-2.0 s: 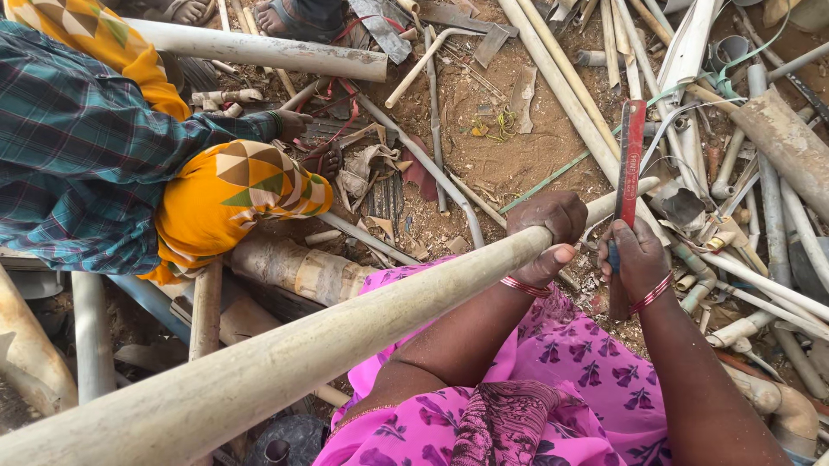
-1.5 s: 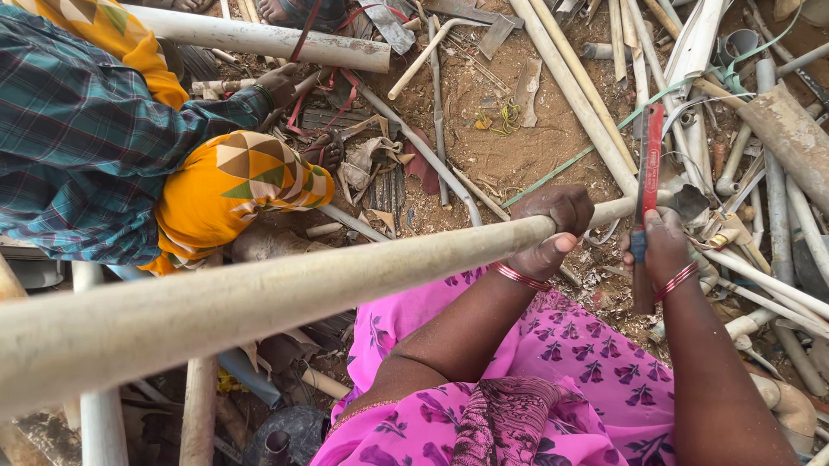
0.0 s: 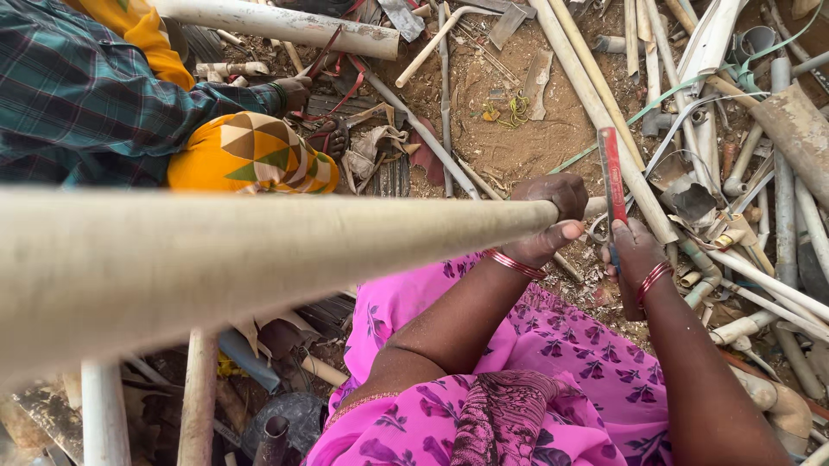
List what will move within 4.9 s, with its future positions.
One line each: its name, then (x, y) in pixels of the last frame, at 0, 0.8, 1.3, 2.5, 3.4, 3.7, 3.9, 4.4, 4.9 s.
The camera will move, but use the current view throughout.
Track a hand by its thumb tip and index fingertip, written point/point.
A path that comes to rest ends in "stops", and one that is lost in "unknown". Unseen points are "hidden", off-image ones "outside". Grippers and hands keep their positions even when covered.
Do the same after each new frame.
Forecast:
long cream PVC pipe: (337, 243) (325, 231) (315, 231) (332, 272) (516, 232) (534, 233) (532, 233) (513, 200) (519, 208)
red hacksaw-blade knife: (618, 217) (610, 222) (589, 230) (566, 234) (639, 244) (656, 255) (658, 255) (637, 217) (544, 208)
left hand: (584, 234)/(564, 221) (576, 229)/(557, 219) (586, 227)/(563, 215) (562, 227)/(554, 207) (507, 262)/(504, 248) (476, 267)/(493, 253) (453, 258)/(491, 242) (429, 224)/(473, 212) (466, 225)/(496, 211)
right hand: (611, 222)/(606, 235) (603, 226)/(596, 240) (591, 242)/(579, 248) (564, 255)/(554, 262) (623, 233)/(618, 243) (646, 237)/(635, 247) (649, 239)/(639, 245) (637, 228)/(637, 215) (551, 242)/(569, 206)

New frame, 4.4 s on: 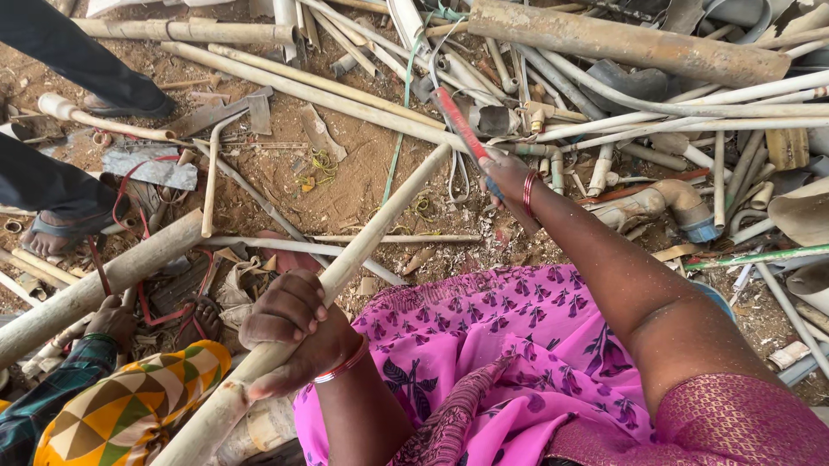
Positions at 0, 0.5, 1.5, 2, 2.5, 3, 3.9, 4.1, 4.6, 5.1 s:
long cream PVC pipe: (315, 300) (329, 296) (330, 295) (328, 299) (331, 300) (326, 299) (350, 292) (351, 285) (352, 291) (350, 283)
red hacksaw-blade knife: (479, 153) (393, 228) (394, 232) (376, 254) (384, 236) (376, 242) (395, 226) (376, 240) (398, 222) (368, 239)
left hand: (248, 403)/(296, 336) (282, 369)/(317, 313) (320, 315)/(336, 288) (335, 306)/(343, 288) (345, 301)/(349, 287) (338, 293)/(347, 282) (356, 309)/(361, 284) (348, 306)/(356, 285) (343, 310)/(355, 288) (340, 307)/(350, 283)
right hand: (484, 162)/(479, 149) (422, 246)/(410, 209) (413, 262)/(400, 225) (408, 286)/(393, 241) (405, 268)/(392, 232) (408, 274)/(393, 234) (411, 255)/(400, 221) (406, 273)/(392, 231) (407, 249)/(399, 210) (408, 273)/(394, 236)

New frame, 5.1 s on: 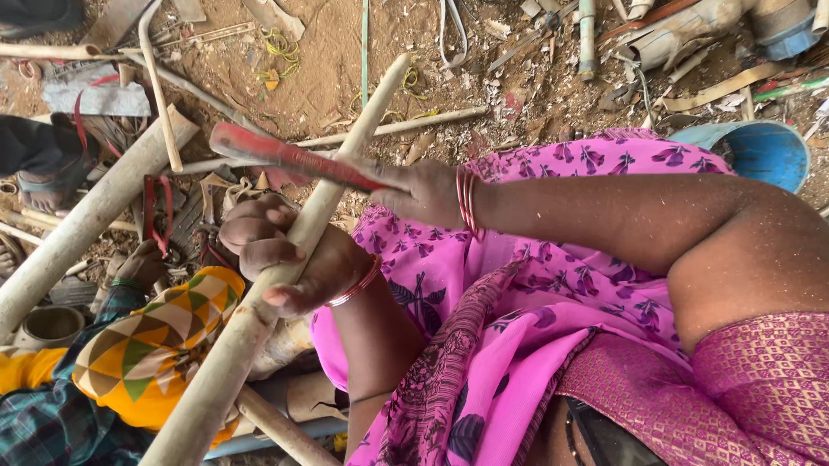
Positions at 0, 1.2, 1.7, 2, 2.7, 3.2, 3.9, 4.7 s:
long cream PVC pipe: (288, 259) (300, 267) (295, 265) (239, 411) (231, 181) (264, 148) (243, 218) (201, 326)
red hacksaw-blade knife: (330, 171) (356, 133) (328, 163) (418, 111) (500, 88) (512, 44) (508, 75) (478, 95)
left hand: (274, 298)/(294, 253) (295, 319)/(313, 258) (313, 328)/(324, 260) (330, 279)/(342, 227) (324, 180)/(321, 163) (360, 156)/(352, 133) (375, 255)/(392, 204) (279, 252)/(308, 227)
right hand: (386, 200)/(361, 159) (373, 163)/(350, 122) (378, 185)/(352, 153) (424, 133)/(409, 100) (502, 109)/(471, 62) (508, 94)/(500, 59) (518, 112)/(514, 103) (488, 108)/(472, 96)

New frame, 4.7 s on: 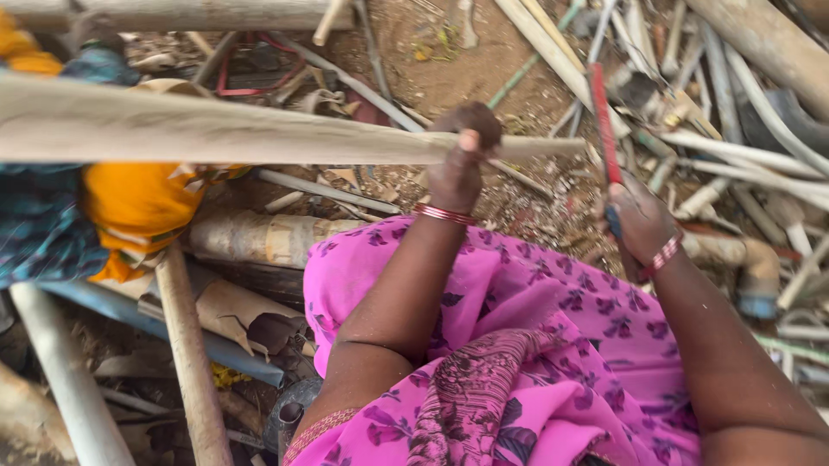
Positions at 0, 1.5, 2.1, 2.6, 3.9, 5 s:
long cream PVC pipe: (324, 138) (421, 182) (443, 187) (430, 179) (347, 183) (312, 183)
red hacksaw-blade knife: (613, 175) (505, 172) (555, 154) (576, 150) (522, 191) (518, 187)
left hand: (471, 140)/(476, 146) (469, 180)/(468, 185) (472, 209)/(481, 201) (396, 183)/(437, 181) (486, 180)/(475, 175) (501, 166)/(483, 165)
right hand: (616, 189)/(604, 172) (516, 211)/(526, 162) (530, 191)/(570, 129) (575, 173)/(593, 135) (516, 204)/(528, 164) (518, 210)/(524, 165)

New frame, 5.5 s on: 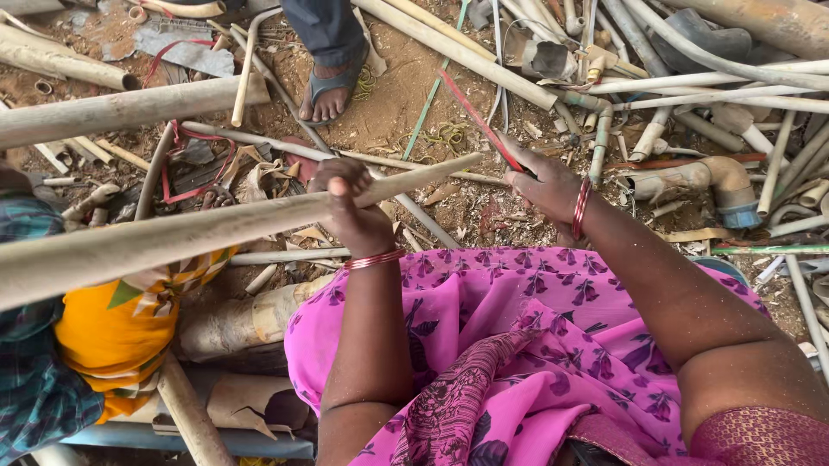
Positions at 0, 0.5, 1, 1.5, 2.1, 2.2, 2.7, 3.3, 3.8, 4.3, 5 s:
long cream PVC pipe: (259, 217) (252, 190) (277, 211) (297, 209) (325, 211) (326, 207) (380, 162) (377, 139) (381, 142) (399, 136) (399, 128)
red hacksaw-blade knife: (509, 155) (493, 167) (514, 160) (502, 165) (498, 175) (508, 172) (509, 171) (496, 184) (347, 216) (354, 211) (435, 165)
left hand: (338, 184)/(350, 187) (334, 161)/(339, 167) (355, 151)/(361, 149) (217, 294)/(216, 193) (175, 348)/(246, 272) (171, 369)/(241, 278) (240, 282)/(291, 221) (292, 216)/(304, 189) (284, 216)/(246, 188) (287, 223)/(261, 184) (275, 218)/(261, 187)
right hand: (506, 179)/(498, 130) (498, 189)/(490, 154) (517, 177)/(510, 143) (504, 183)/(500, 148) (502, 194)/(494, 159) (510, 192)/(503, 157) (512, 196)/(507, 161) (502, 200)/(493, 167) (408, 252)/(379, 220) (422, 257)/(397, 228) (445, 192)/(434, 160)

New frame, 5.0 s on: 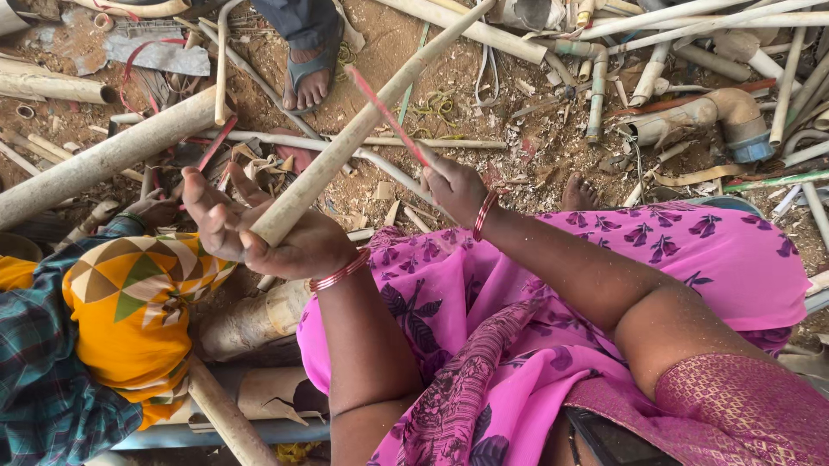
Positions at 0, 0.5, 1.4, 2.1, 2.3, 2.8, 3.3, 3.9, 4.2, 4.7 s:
long cream PVC pipe: (360, 124) (372, 122) (384, 120) (368, 130) (365, 133) (369, 137) (369, 146) (359, 146) (353, 151) (346, 174)
red hacksaw-blade knife: (414, 148) (403, 136) (397, 162) (418, 139) (427, 115) (435, 119) (445, 87) (442, 84) (507, 30) (462, 86)
left hand: (243, 240)/(223, 210) (248, 242)/(231, 210) (255, 268)/(276, 248) (197, 278)/(218, 259) (196, 283)/(222, 262) (210, 286)/(232, 266) (210, 312)/(230, 283) (207, 331)/(215, 299) (181, 335)/(206, 306) (230, 326)/(263, 297)
right hand: (430, 175)/(413, 143) (426, 173)/(416, 139) (424, 194)/(409, 169) (436, 169)/(421, 141) (435, 160)/(416, 131) (451, 151)/(462, 150) (461, 114)/(446, 83) (458, 115)/(443, 77) (489, 62)/(480, 33) (472, 105)/(462, 86)

